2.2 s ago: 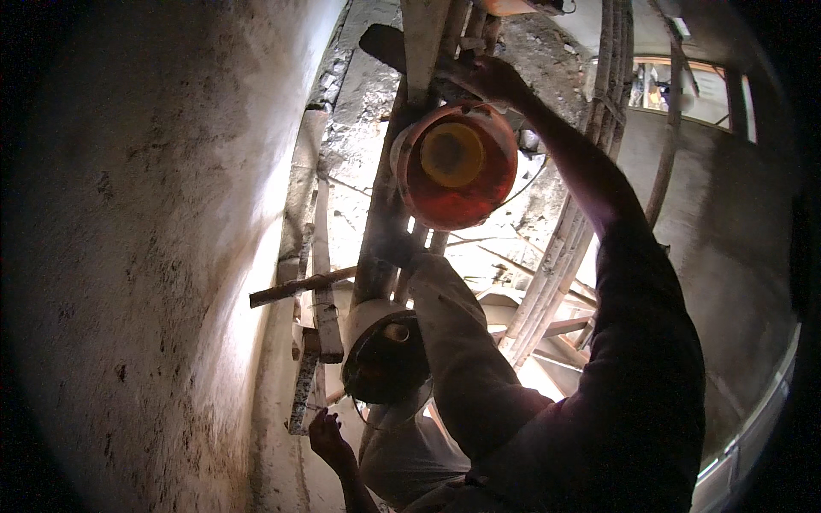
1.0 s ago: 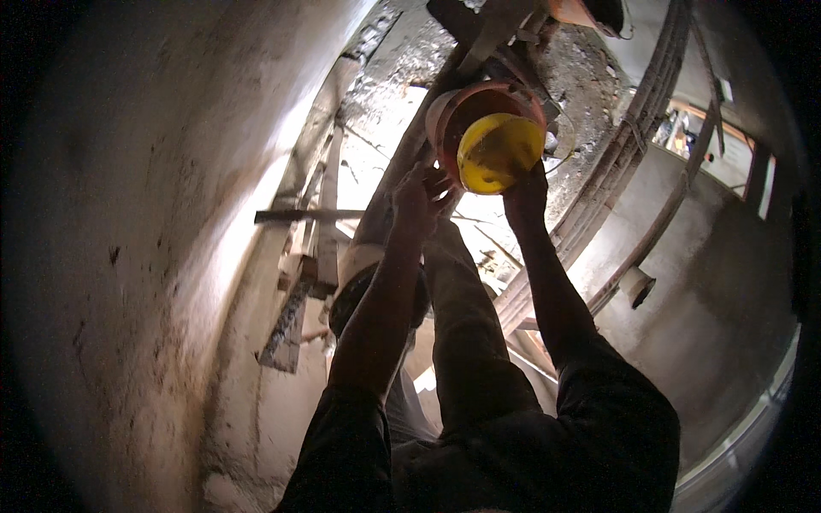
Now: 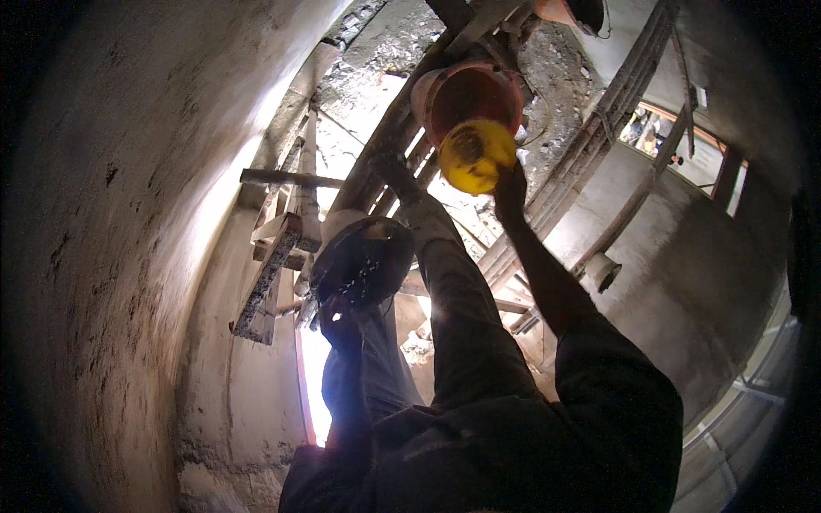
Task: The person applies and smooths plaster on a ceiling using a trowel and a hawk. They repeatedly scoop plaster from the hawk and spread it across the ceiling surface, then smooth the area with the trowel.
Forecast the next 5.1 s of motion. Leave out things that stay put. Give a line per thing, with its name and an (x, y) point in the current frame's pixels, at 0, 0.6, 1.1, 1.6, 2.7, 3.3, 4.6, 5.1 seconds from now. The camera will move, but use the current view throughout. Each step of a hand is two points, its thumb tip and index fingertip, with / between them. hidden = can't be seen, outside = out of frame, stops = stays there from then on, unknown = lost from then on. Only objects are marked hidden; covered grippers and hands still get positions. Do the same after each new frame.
yellow plastic water scoop: (477, 156) (459, 109) (481, 118) (237, 263) (155, 406) (173, 400) (504, 113) (452, 112)
left hand: (342, 301)/(337, 298) (290, 354)/(292, 357) (329, 408)/(333, 411) (394, 384)/(404, 379) (412, 389)/(422, 379) (424, 375)/(425, 369) (303, 363)/(292, 360) (319, 323)/(303, 319)
right hand: (492, 163)/(495, 150) (478, 117)/(487, 105) (505, 121)/(506, 97) (239, 253)/(215, 235) (153, 415)/(152, 406) (162, 412)/(164, 404) (511, 122)/(523, 105) (471, 112)/(485, 93)

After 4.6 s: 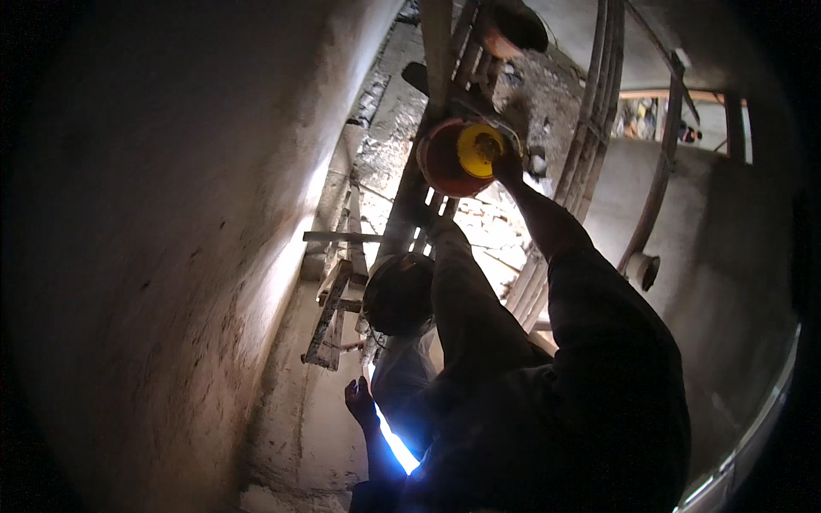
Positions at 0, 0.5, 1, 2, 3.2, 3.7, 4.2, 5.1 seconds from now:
yellow plastic water scoop: (481, 150) (452, 162) (462, 172) (279, 280) (368, 192) (450, 171) hidden hidden
wooden-handled steel trowel: (407, 263) (407, 263) (407, 263) (407, 263) (407, 263) (407, 263) (404, 267) (391, 295)
left hand: (363, 379)/(355, 380) (375, 346)/(363, 347) (380, 381)/(371, 385) (410, 360)/(414, 358) (400, 332)/(403, 331) (406, 323)/(404, 328) (403, 316)/(396, 310) (412, 333)/(423, 332)
right hand: (491, 155)/(497, 138) (468, 158)/(473, 138) (481, 183)/(482, 166) (280, 270)/(273, 264) (378, 193)/(366, 168) (437, 160)/(418, 129) (424, 255)/(410, 232) (405, 274)/(391, 266)

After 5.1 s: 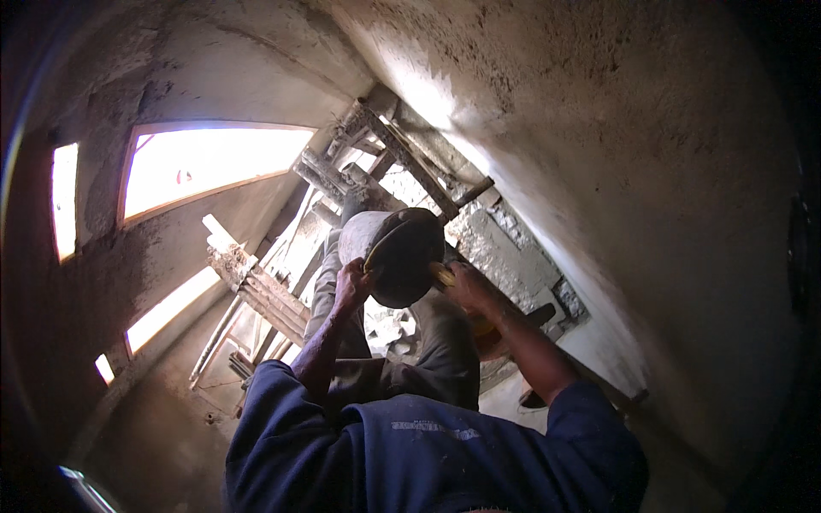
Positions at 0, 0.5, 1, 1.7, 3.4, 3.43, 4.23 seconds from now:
dark plaster bucket: (396, 255) (358, 235) (261, 230) (260, 214) (250, 155) (250, 155) (257, 152)
wooden-handled steel trowel: (439, 273) (476, 188) (507, 214) (382, 160) (312, 142) (312, 142) (318, 9)
left hand: (376, 267)/(366, 272) (314, 254)/(318, 253) (230, 253)/(234, 244) (246, 227)/(253, 228) (234, 155)/(243, 162) (235, 155)/(243, 162) (239, 152)/(248, 158)
right hand: (441, 282)/(447, 266) (495, 256)/(502, 239) (515, 255)/(523, 243) (407, 204)/(423, 186) (322, 148)/(324, 138) (324, 146)/(325, 136) (342, 32)/(351, 18)

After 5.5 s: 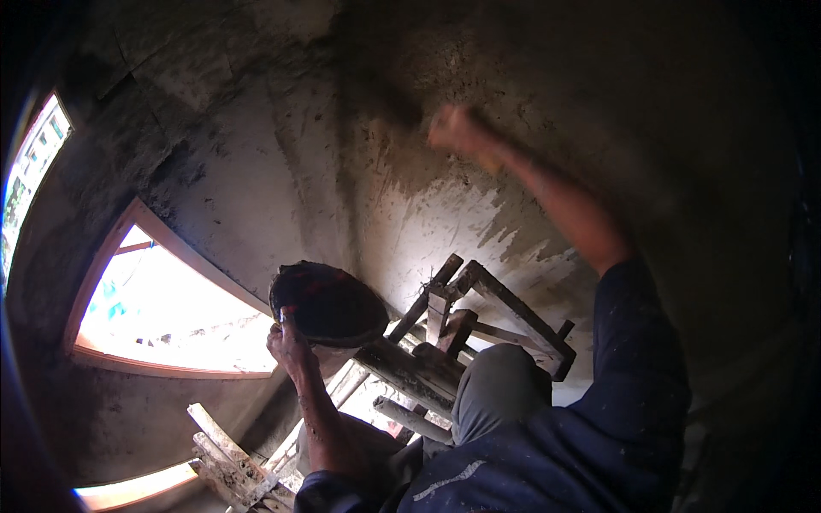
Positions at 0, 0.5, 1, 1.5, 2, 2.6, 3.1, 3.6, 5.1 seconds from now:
dark plaster bucket: (328, 307) (338, 311) (318, 307) (333, 309) (328, 316) (309, 315) (313, 327) (330, 296) (320, 218)
wooden-handled steel trowel: (404, 113) (408, 121) (412, 128) (353, 273) (344, 268) (330, 262) (319, 163) hidden hidden
left hand: (284, 308)/(296, 325) (289, 308)/(302, 322) (272, 317)/(288, 322) (283, 314)/(298, 327) (275, 320)/(295, 332) (258, 331)/(279, 333) (265, 337)/(284, 344) (276, 302)/(287, 306) (242, 240)/(267, 273)
right hand: (433, 135)/(437, 125) (370, 303)/(375, 295) (396, 131)/(397, 132) (379, 281)/(369, 273) (367, 319)/(371, 313) (380, 244)/(377, 244) (370, 176)/(362, 163) (381, 299)/(379, 297) (424, 290)/(427, 283)

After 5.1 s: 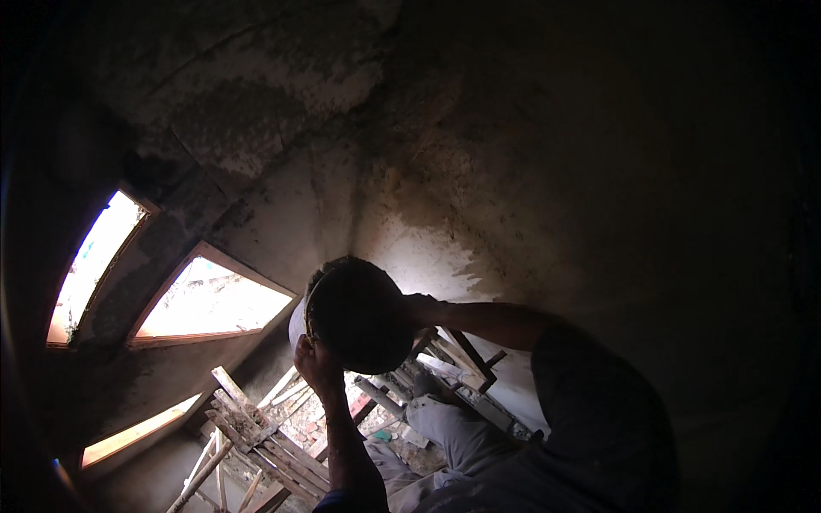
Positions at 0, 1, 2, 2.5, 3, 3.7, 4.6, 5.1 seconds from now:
dark plaster bucket: (355, 315) (351, 330) (365, 352) (403, 344) (382, 337) (392, 338) (357, 346) (386, 340)
wooden-handled steel trowel: hidden (393, 293) (617, 136) (534, 221) (442, 302) hidden (459, 251) (460, 236)
left hand: (316, 327)/(325, 337) (308, 343)/(319, 354) (315, 355)/(324, 368) (366, 349)/(361, 369) (335, 351)/(342, 350) (361, 344)/(357, 375) (322, 353)/(331, 367) (360, 343)/(357, 366)
right hand: (400, 331)/(403, 324) (413, 311)/(409, 300) (651, 185)/(639, 183) (437, 354)/(429, 342) (493, 311)/(487, 312) (416, 343)/(417, 334) (486, 287)/(488, 287) (410, 356)/(408, 349)

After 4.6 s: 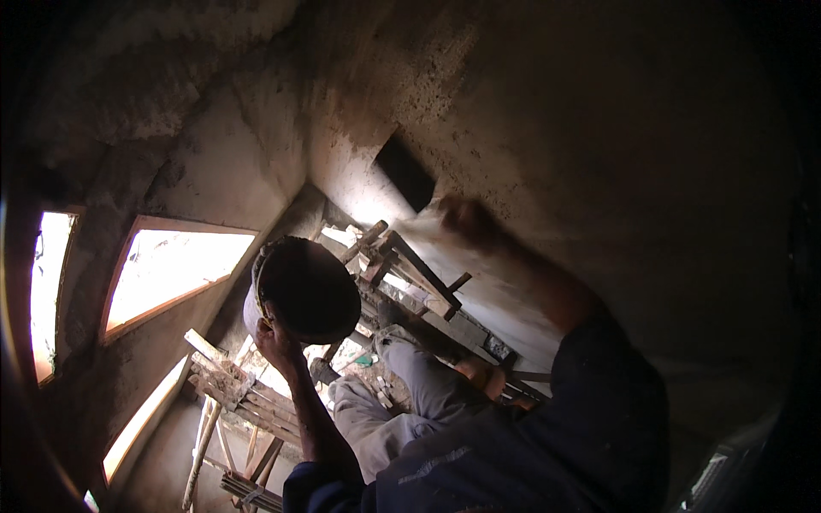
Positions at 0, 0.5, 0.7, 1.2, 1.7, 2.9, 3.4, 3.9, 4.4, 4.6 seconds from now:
dark plaster bucket: (304, 291) (332, 282) (331, 284) (289, 287) (327, 290) (278, 337) (340, 300) (394, 304) (348, 311) (306, 328)
wooden-handled steel trowel: (408, 176) (411, 158) (412, 152) (414, 138) hidden outside hidden hidden hidden (369, 288)
left hand: (268, 306)/(281, 317) (304, 290)/(306, 313) (288, 296)/(293, 308) (251, 310)/(262, 312) (286, 310)/(293, 316) (240, 362)/(247, 354) (288, 313)/(295, 335) (331, 290)/(310, 316) (255, 336)/(281, 341) (231, 365)/(255, 355)
right hand: (440, 216)/(443, 215) (368, 289)/(365, 281) (363, 287)/(356, 284) (425, 171)/(429, 174) (366, 290)/(362, 282) outside (359, 302)/(358, 291) (389, 296)/(389, 288) (427, 317)/(423, 306) (486, 288)/(461, 282)

